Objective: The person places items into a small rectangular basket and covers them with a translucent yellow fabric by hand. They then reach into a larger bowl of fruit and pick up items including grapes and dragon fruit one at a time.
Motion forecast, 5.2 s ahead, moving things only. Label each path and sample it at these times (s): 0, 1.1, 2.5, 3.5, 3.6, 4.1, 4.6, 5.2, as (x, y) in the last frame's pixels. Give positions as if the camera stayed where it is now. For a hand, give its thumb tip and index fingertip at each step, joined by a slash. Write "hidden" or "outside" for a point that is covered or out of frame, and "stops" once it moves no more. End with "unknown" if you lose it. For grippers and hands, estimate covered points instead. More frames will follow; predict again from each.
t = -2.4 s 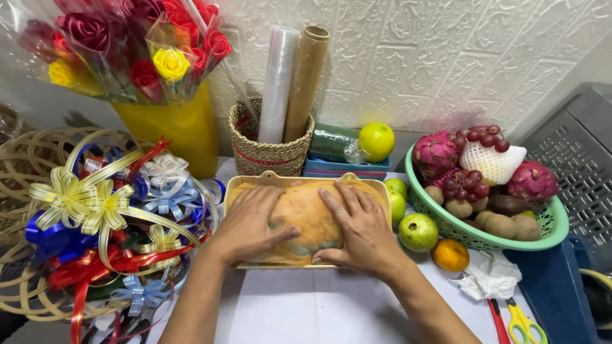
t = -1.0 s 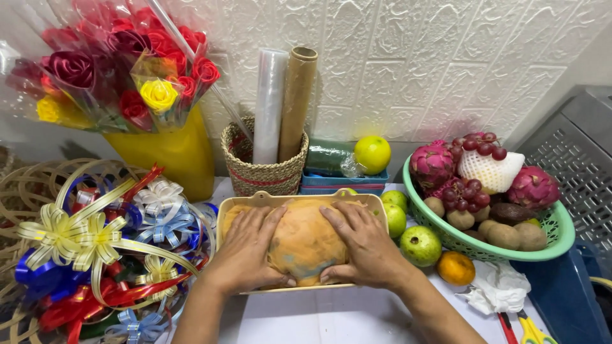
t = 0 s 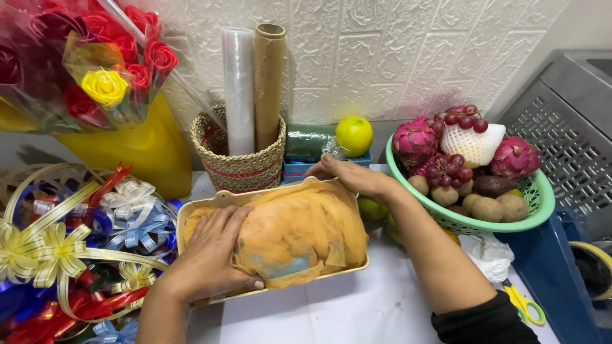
left hand: (260, 288)/(250, 207) (266, 281)/(246, 201) (280, 273)/(262, 201) stops
right hand: (323, 155)/(305, 179) (294, 247)/(298, 188) (304, 266)/(278, 210) (321, 265)/(291, 223) (322, 271)/(293, 226) (330, 252)/(316, 203) (303, 250)/(307, 195) (291, 231)/(301, 192)

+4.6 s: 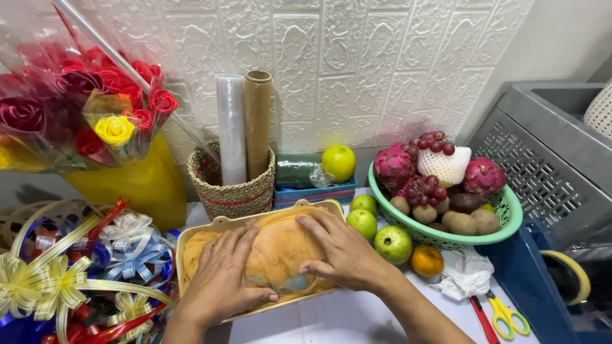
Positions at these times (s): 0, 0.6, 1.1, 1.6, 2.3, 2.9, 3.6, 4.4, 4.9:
bunch of red grapes: (432, 143) (432, 143) (432, 143) (432, 143) (428, 142) (430, 131) (422, 196) (433, 210) (433, 210)
right hand: (297, 270)/(299, 219) (285, 253)/(293, 216) (290, 254)/(294, 207) (413, 159)/(441, 116) (427, 154)/(424, 133) (437, 130)/(438, 116) (435, 191)/(452, 190) (422, 169)/(445, 134) (426, 177)/(435, 138)

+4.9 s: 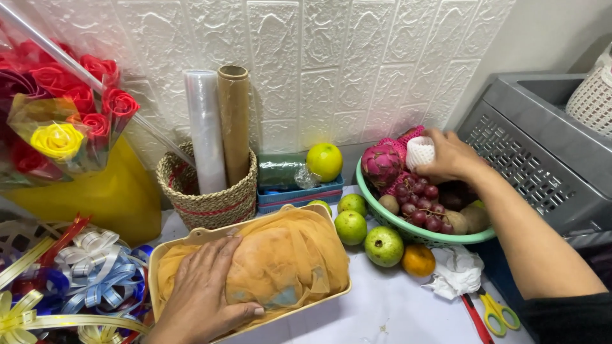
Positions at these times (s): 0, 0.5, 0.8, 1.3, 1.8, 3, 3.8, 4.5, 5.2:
yellow fruit in white foam net: (424, 156) (429, 154) (429, 157) (430, 159) (430, 160) (442, 143) (454, 131) (428, 155) (427, 158)
right hand: (417, 174)/(424, 133) (421, 162)/(428, 124) (421, 167)/(422, 133) (439, 173)/(420, 139) (435, 183)/(422, 140) (445, 168)/(446, 119) (452, 153)/(460, 107) (434, 176)/(410, 153) (429, 183)/(415, 145)

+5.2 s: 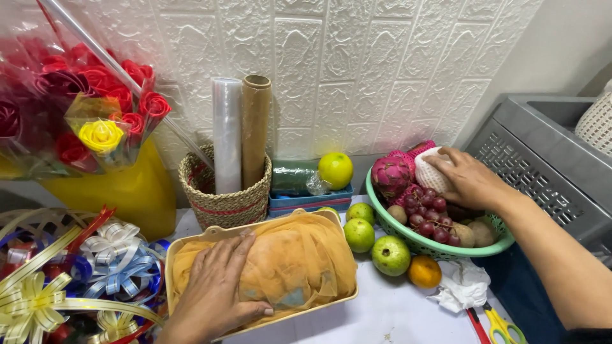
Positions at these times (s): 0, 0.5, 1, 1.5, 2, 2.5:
yellow fruit in white foam net: (436, 170) (439, 171) (439, 172) (441, 172) (438, 172) (459, 152)
left hand: (272, 310)/(254, 235) (270, 297)/(251, 232) (272, 286)/(252, 234) (274, 289)/(256, 231) (279, 292)/(262, 234) (295, 293)/(276, 238)
right hand: (437, 195)/(424, 158) (449, 199)/(429, 158) (445, 187)/(435, 164) (450, 198)/(436, 158) (442, 200)/(431, 156) (462, 185)/(470, 133)

